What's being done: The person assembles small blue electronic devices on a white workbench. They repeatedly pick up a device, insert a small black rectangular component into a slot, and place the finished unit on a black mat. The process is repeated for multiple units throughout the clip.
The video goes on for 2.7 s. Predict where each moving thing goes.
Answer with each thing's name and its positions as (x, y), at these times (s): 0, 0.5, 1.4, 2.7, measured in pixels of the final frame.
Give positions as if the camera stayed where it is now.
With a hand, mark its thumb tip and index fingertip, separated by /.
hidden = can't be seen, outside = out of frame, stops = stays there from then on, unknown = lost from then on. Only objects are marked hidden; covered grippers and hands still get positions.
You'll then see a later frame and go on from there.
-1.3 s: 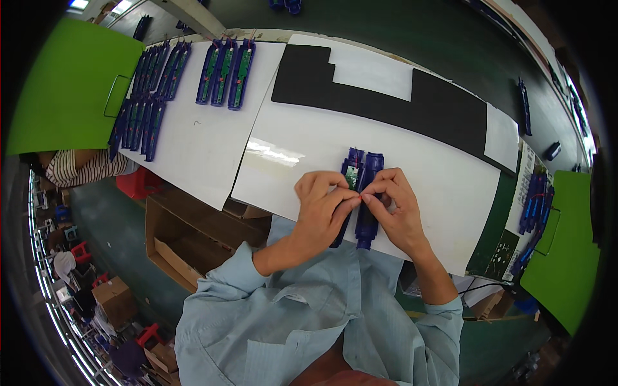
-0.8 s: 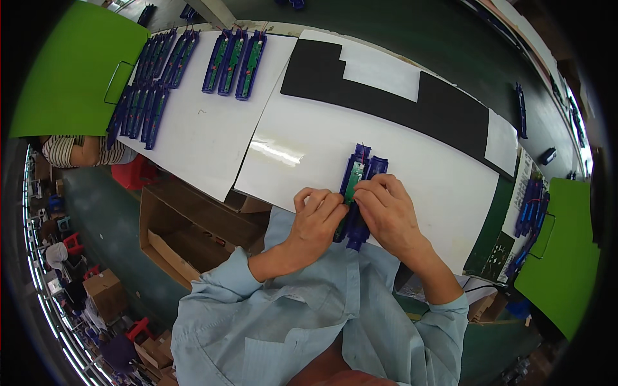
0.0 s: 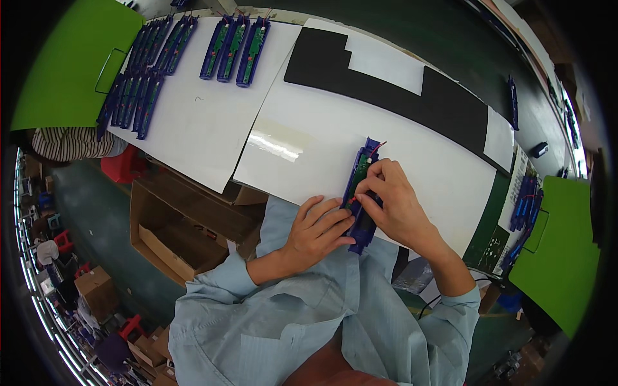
blue device casing with green circuit board and battery: (363, 196) (364, 195) (364, 193) (534, 107)
left hand: (350, 244)/(352, 220) (350, 244)/(352, 220) (341, 241)/(343, 218) (401, 146)/(419, 140)
right hand: (362, 200)/(365, 196) (361, 195)/(362, 194) (372, 226)/(395, 185) (517, 94)/(528, 103)

